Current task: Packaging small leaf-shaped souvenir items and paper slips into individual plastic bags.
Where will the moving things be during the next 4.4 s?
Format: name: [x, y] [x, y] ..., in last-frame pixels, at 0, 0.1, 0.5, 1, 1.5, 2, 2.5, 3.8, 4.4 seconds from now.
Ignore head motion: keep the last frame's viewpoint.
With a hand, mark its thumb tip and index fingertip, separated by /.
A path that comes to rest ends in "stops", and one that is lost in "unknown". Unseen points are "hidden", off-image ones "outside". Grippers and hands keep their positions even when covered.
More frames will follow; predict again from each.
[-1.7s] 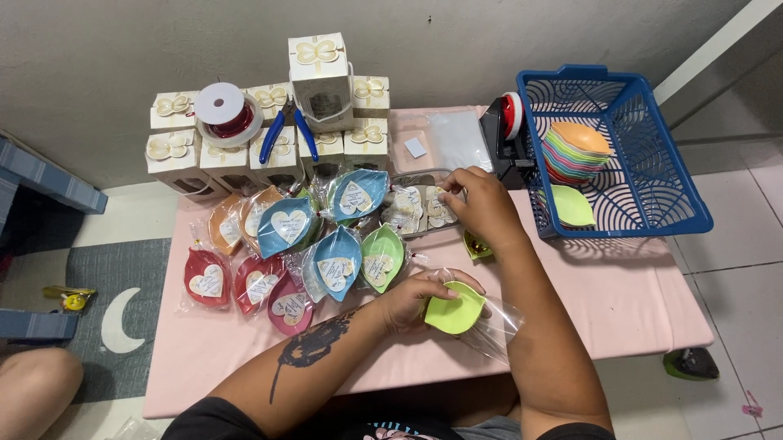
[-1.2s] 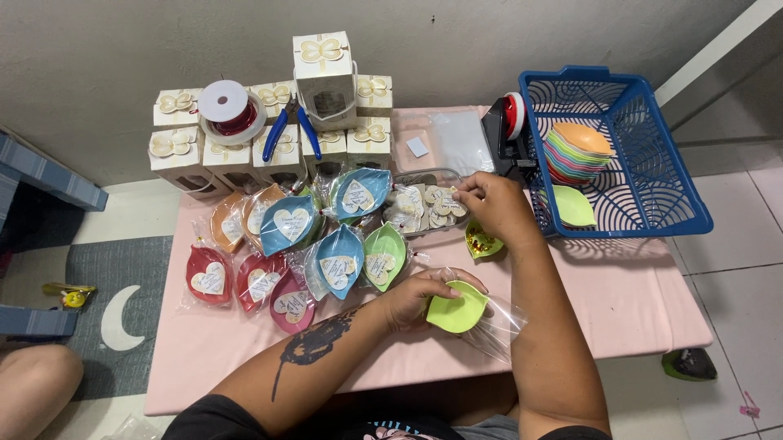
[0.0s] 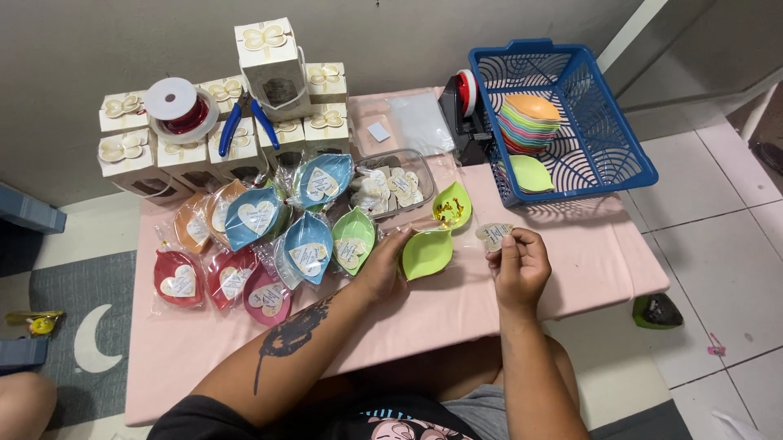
lime green leaf-shaped dish: [427, 253] [429, 254] [433, 254] [432, 256] [432, 251] [438, 268] [446, 248] [433, 267] [434, 283]
clear plastic bag: [445, 253] [448, 254] [450, 253] [449, 254] [448, 250] [451, 262] [457, 248] [444, 267] [450, 279]
heart-shaped paper slip: [494, 236] [493, 237] [478, 244] [466, 251] [430, 256] [433, 272] [438, 252] hidden hidden
left hand: [411, 225]/[430, 233] [413, 229]/[432, 230] [420, 231]/[439, 223] [421, 233]/[438, 226] [420, 230]/[435, 231] [435, 249]/[449, 240] [451, 270]/[431, 218] [436, 258]/[444, 241] [443, 272]/[463, 265]
right hand: [510, 236]/[511, 235] [509, 237]/[509, 235] [497, 242]/[495, 238] [487, 247]/[481, 241] [467, 260]/[466, 247] [469, 255]/[466, 253] [489, 247]/[477, 248] [498, 270]/[507, 240] [465, 263]/[474, 266]

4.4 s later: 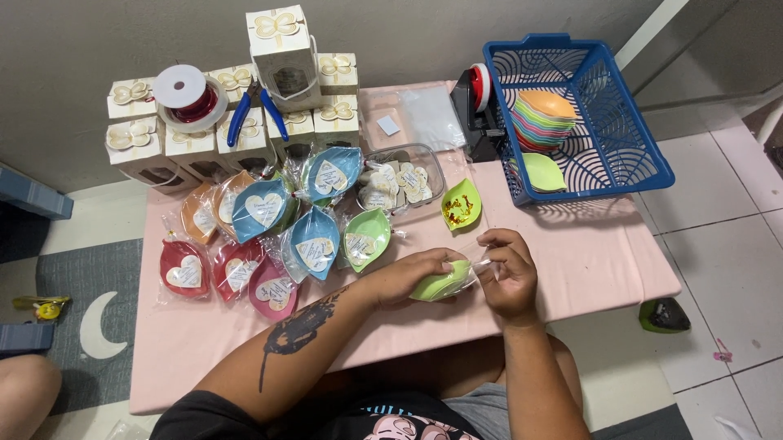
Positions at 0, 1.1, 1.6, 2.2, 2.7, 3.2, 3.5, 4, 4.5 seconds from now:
lime green leaf-shaped dish: [442, 281] [448, 264] [451, 268] [450, 272] [446, 259] [447, 270] [441, 280] [431, 288] [448, 267]
clear plastic bag: [458, 277] [463, 267] [465, 272] [466, 274] [458, 260] [456, 270] [451, 281] [446, 285] [459, 273]
left hand: [451, 270]/[471, 264] [455, 279]/[463, 243] [456, 285]/[467, 251] [459, 288]/[462, 255] [442, 276]/[448, 245] [463, 289]/[453, 247] [463, 275]/[456, 257] [457, 268]/[457, 267] [457, 279]/[458, 239]
right hand: [475, 262]/[483, 265] [463, 261]/[472, 260] [469, 261]/[475, 260] [474, 261]/[478, 254] [463, 276]/[471, 243] [467, 253]/[472, 248] [460, 264]/[465, 257] [470, 255]/[465, 251] [467, 257]/[468, 254]

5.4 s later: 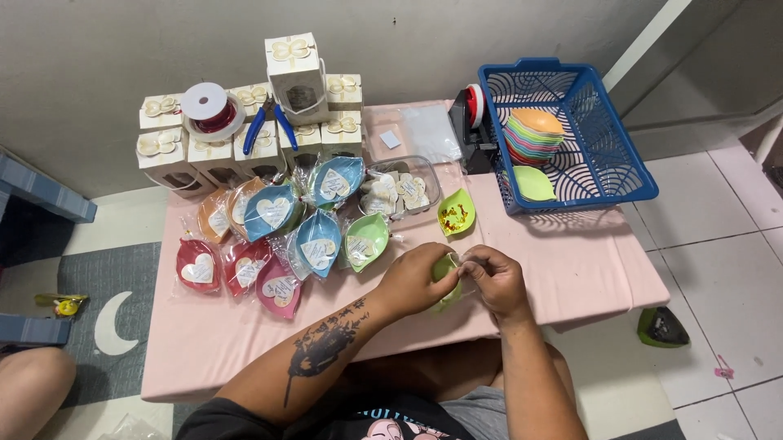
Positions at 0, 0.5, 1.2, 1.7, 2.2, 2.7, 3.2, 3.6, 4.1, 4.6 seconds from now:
lime green leaf-shaped dish: [445, 281] [438, 296] [427, 292] [425, 286] [426, 291] [429, 290] [433, 285] [424, 293] [421, 299] [418, 301]
clear plastic bag: [451, 282] [445, 294] [438, 292] [433, 286] [438, 283] [440, 282] [443, 283] [435, 291] [433, 297] [431, 299]
heart-shaped paper slip: hidden [433, 304] [420, 300] [422, 292] [422, 295] [425, 296] [422, 298] [419, 300] [415, 305] [412, 307]
left hand: [460, 275]/[456, 256] [456, 273]/[457, 274] [452, 275]/[451, 276] [446, 251]/[448, 259] [450, 257]/[447, 265] [455, 260]/[452, 266] [452, 271]/[450, 263] [450, 279]/[447, 272] [447, 292]/[441, 282] [447, 293]/[439, 282]
right hand: [462, 263]/[462, 262] [461, 262]/[461, 259] [458, 260]/[457, 259] [459, 271]/[457, 244] [454, 270]/[454, 268] [453, 264]/[462, 264] [455, 268]/[456, 253] [451, 269]/[451, 265] [451, 272]/[451, 267] [455, 271]/[454, 257]

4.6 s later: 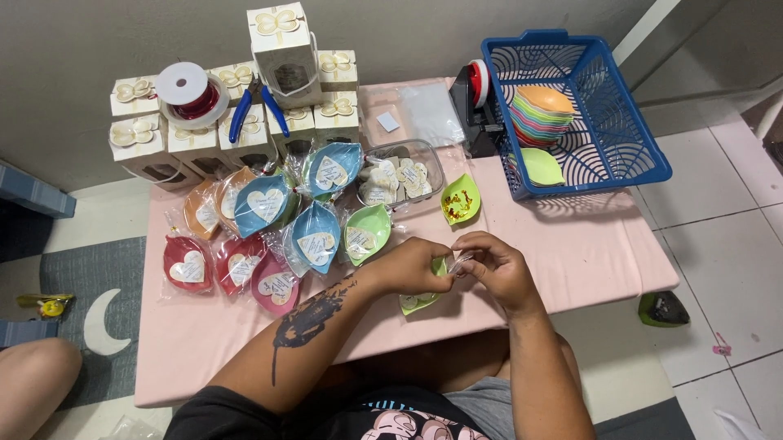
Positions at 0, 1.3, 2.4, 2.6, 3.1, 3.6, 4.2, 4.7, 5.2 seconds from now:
lime green leaf-shaped dish: [423, 293] [425, 292] [455, 249] hidden hidden hidden [452, 248] [455, 253] [458, 257]
clear plastic bag: [437, 291] [437, 291] [466, 252] [468, 255] [468, 257] [466, 248] [461, 248] [465, 247] [466, 255]
left hand: [453, 285]/[444, 273] [456, 280]/[453, 263] [464, 257]/[473, 249] [467, 256]/[475, 253] [458, 247]/[464, 245] [461, 244]/[464, 241] [458, 252]/[462, 230] [456, 244]/[460, 231] [472, 273]/[470, 252]
right hand: [462, 262]/[460, 247] [456, 263]/[457, 260] [466, 262]/[473, 259] [468, 266]/[475, 260] [457, 272]/[469, 243] [465, 249]/[466, 246] [470, 244]/[472, 244] [475, 247]/[478, 250] [487, 239]/[489, 240]

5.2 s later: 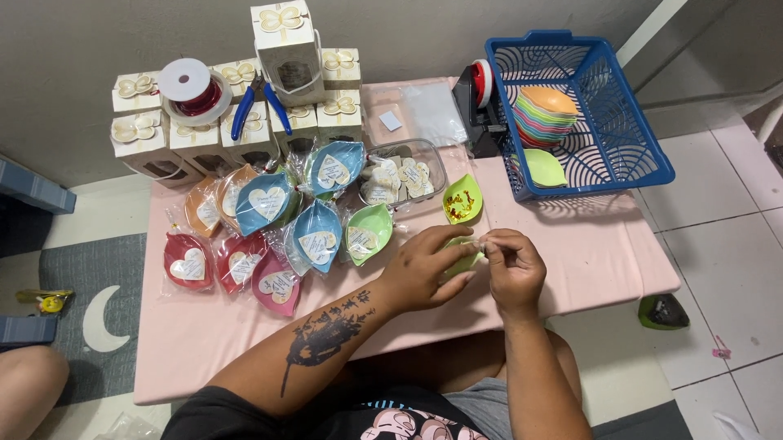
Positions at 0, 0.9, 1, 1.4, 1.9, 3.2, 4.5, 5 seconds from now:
lime green leaf-shaped dish: [459, 258] [458, 254] [459, 248] [456, 267] [458, 256] [442, 292] [437, 275] [436, 295]
clear plastic bag: [467, 255] [467, 254] [467, 249] [464, 266] [466, 254] [445, 288] [444, 274] [445, 292]
left hand: [473, 273]/[471, 253] [473, 269]/[471, 232] [469, 271]/[470, 229] [470, 283]/[472, 244] [461, 260]/[461, 244] [465, 276]/[469, 262] [455, 271]/[452, 266] [463, 280]/[461, 280]
right hand: [488, 240]/[490, 241] [482, 242]/[489, 245] [483, 243]/[490, 247] [472, 256]/[479, 259] [478, 247]/[484, 251] [465, 265]/[470, 264] [460, 257]/[461, 260] [500, 234]/[501, 231]

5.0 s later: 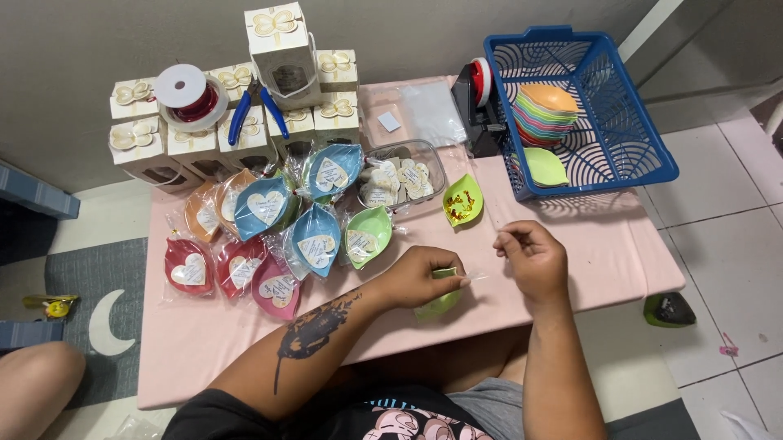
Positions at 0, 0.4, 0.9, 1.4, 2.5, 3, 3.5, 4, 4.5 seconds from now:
lime green leaf-shaped dish: [438, 297] [436, 298] [436, 295] [437, 295] [436, 294] [437, 294] [437, 294] [442, 266] [439, 259]
clear plastic bag: [447, 293] [445, 294] [445, 292] [445, 292] [445, 292] [445, 292] [445, 291] [448, 261] [464, 256]
metallic twist tie: hidden hidden hidden hidden hidden hidden hidden [464, 219] [465, 251]
left hand: [465, 281]/[463, 282] [465, 285]/[465, 284] [468, 285]/[466, 284] [467, 281]/[466, 280] [467, 282]/[466, 281] [467, 282]/[466, 282] [467, 281]/[466, 281] [461, 250]/[459, 247] [464, 259]/[460, 259]
right hand: [502, 234]/[503, 231] [489, 196]/[480, 191] [477, 200]/[473, 198] [482, 202]/[478, 199] [474, 207]/[471, 203] [470, 208]/[470, 205] [472, 201]/[471, 201] [469, 217]/[467, 216] [474, 255]/[465, 257]

